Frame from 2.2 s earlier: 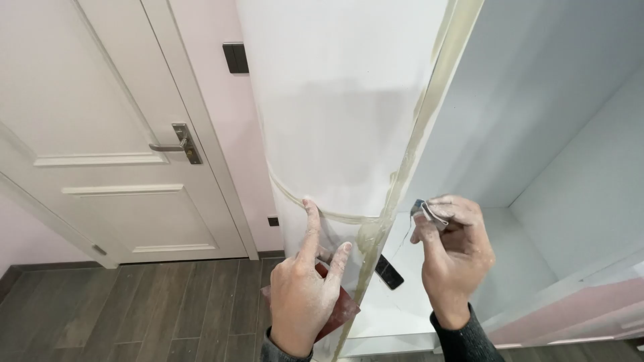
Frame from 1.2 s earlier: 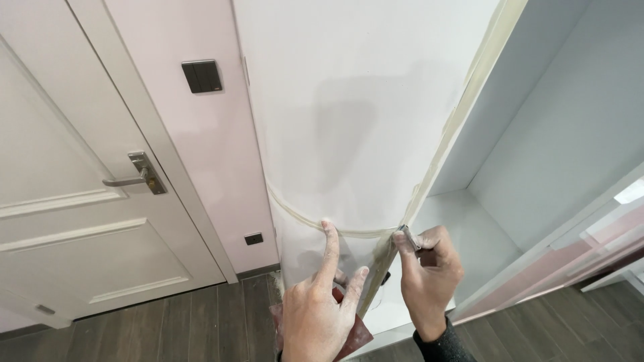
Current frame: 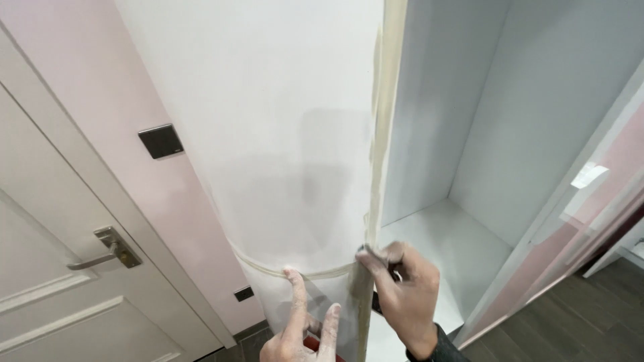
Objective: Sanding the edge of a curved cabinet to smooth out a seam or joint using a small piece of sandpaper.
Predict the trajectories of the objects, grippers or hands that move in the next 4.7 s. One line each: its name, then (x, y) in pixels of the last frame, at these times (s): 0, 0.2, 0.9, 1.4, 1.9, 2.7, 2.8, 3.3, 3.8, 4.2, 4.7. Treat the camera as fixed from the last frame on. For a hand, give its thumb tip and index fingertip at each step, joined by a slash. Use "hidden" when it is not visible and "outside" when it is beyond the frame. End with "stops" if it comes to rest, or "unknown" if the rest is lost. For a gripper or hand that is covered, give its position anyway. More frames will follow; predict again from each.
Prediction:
worn gray folded sandpaper piece: (372, 254) (387, 205) (388, 217) (387, 128) (397, 165) (397, 145) (401, 113) (414, 30) (385, 230) (387, 198) (379, 248)
large red sandpaper sheet: (316, 347) (315, 345) (320, 339) (324, 336) (325, 332) (328, 327) (328, 332) (328, 361) outside outside outside
left hand: (332, 304)/(295, 269) (335, 308)/(298, 272) (331, 299)/(290, 270) (334, 299)/(291, 275) (341, 297)/(291, 267) (340, 295)/(289, 265) (339, 293)/(290, 265) (338, 319)/(291, 279) (330, 336)/(289, 299) (336, 332)/(303, 297) (331, 336)/(310, 310)
right hand: (363, 253)/(385, 276) (377, 210)/(398, 235) (374, 208)/(400, 228) (377, 141)/(419, 171) (377, 159)/(414, 195) (374, 126)/(427, 165) (376, 99)/(431, 140) (382, 32)/(437, 85) (372, 238)/(396, 254) (375, 208)/(399, 227) (368, 253)/(393, 269)

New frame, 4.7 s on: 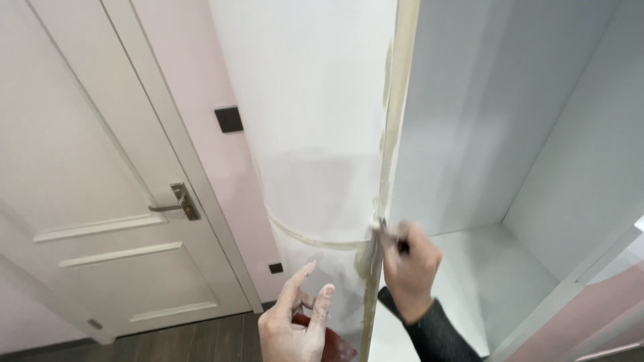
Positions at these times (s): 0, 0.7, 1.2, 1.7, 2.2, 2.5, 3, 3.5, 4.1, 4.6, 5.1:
large red sandpaper sheet: (330, 341) outside outside outside outside outside outside outside outside outside outside
small red sandpaper strip with printed backing: hidden hidden hidden hidden hidden hidden outside outside (370, 347) (359, 355) (364, 358)
left hand: (326, 289)/(313, 266) (264, 345)/(298, 355) (329, 361)/outside outside (347, 359)/outside (349, 352)/outside (214, 349)/(218, 354) (325, 349)/(330, 359) (337, 341)/(335, 347) (358, 355)/(365, 354) outside/(367, 358)
right hand: (374, 232)/(395, 252) (329, 359)/(324, 360) outside outside outside outside outside (340, 338)/(335, 345) (369, 344)/(370, 342) outside/(359, 352) outside

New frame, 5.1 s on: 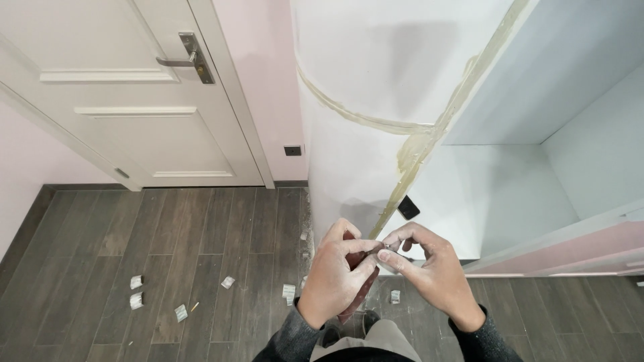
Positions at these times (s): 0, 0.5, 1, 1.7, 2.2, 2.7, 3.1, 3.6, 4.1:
large red sandpaper sheet: (359, 284) (362, 276) (388, 264) (425, 251) (402, 205) (417, 211) (366, 181) (349, 198) hidden
small red sandpaper strip with printed backing: (385, 248) (392, 246) (433, 231) (470, 247) (466, 195) (452, 174) (560, 28) (521, 71) (546, 15)
left hand: (381, 254)/(387, 249) (377, 239)/(382, 237) (406, 230)/(408, 216) (453, 235)/(454, 229) (431, 194)/(422, 184) (429, 176)/(427, 174) (357, 147)/(350, 133) (352, 159)/(319, 123) (282, 211)/(257, 189)
right hand: (380, 253)/(384, 254) (388, 243)/(387, 240) (416, 229)/(409, 225) (448, 223)/(435, 249) (465, 191)/(469, 192) (445, 166)/(439, 174) (539, 18)/(537, 32) (503, 46)/(518, 72) outside/(531, 29)

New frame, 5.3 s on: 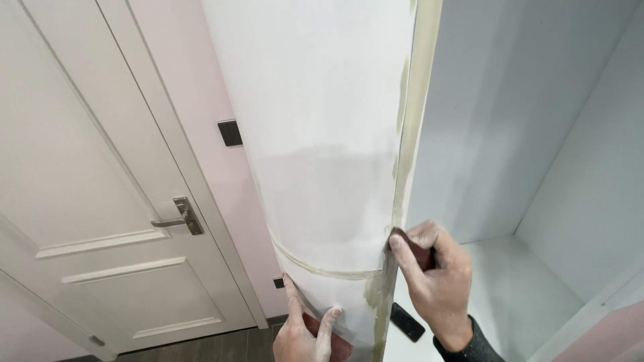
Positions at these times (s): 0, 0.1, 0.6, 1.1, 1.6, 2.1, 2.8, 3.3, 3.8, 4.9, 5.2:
large red sandpaper sheet: (330, 340) (326, 338) (327, 345) outside (387, 359) outside (341, 360) (337, 356) (335, 347) (341, 342) (342, 346)
small red sandpaper strip with printed backing: (412, 247) (414, 230) (415, 194) (410, 267) (411, 309) (415, 318) (421, 247) (420, 251) (427, 242) (415, 264) (427, 242)
left hand: (337, 309)/(281, 276) (333, 307)/(279, 275) (334, 310)/(281, 276) (337, 325)/(339, 305) (402, 311)/(385, 307) (397, 318)/(395, 323) (341, 309)/(337, 309) (336, 306)/(333, 306) (330, 297)/(316, 299) (338, 293)/(324, 296) (339, 294)/(325, 299)
right hand: (398, 228)/(419, 254) (398, 215)/(420, 239) (401, 190)/(427, 218) (396, 255)/(422, 279) (412, 314)/(424, 312) (403, 315)/(395, 312) (404, 238)/(414, 248) (397, 233)/(417, 247) (399, 233)/(422, 249) (394, 250)/(414, 264) (403, 236)/(424, 252)

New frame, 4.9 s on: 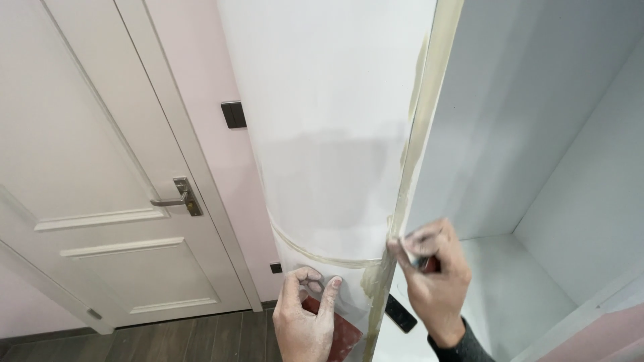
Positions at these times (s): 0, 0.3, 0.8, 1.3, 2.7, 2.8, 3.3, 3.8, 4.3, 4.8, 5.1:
small red sandpaper strip with printed backing: (416, 255) (429, 235) (414, 271) (426, 213) (413, 231) (419, 215) (406, 269) (413, 249) (419, 219) (402, 266) (414, 216)
right hand: (395, 241)/(414, 255) (405, 227)/(426, 244) (393, 252)/(414, 265) (402, 209)/(425, 226) (399, 220)/(415, 230) (403, 207)/(417, 221) (392, 246)/(408, 261) (393, 230)/(413, 243) (395, 210)/(416, 222) (387, 249)/(405, 257) (392, 210)/(413, 219)

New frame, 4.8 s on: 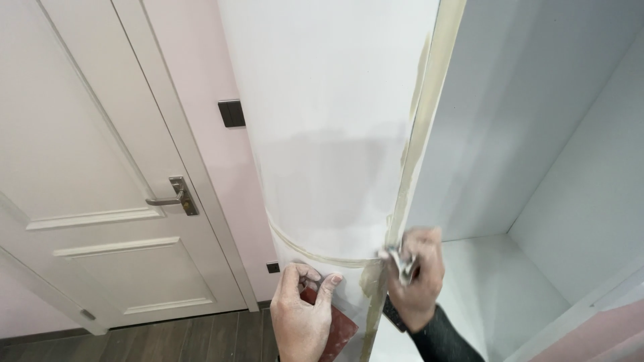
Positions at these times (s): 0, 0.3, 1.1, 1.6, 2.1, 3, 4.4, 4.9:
small red sandpaper strip with printed backing: (401, 263) (413, 213) (415, 221) (408, 247) (420, 217) (445, 138) (413, 226) (432, 192)
right hand: (386, 246)/(404, 254) (391, 207)/(413, 216) (392, 209)/(413, 226) (391, 220)/(409, 232) (399, 189)/(423, 205) (424, 130)/(445, 149) (399, 201)/(420, 217) (416, 170)/(439, 188)

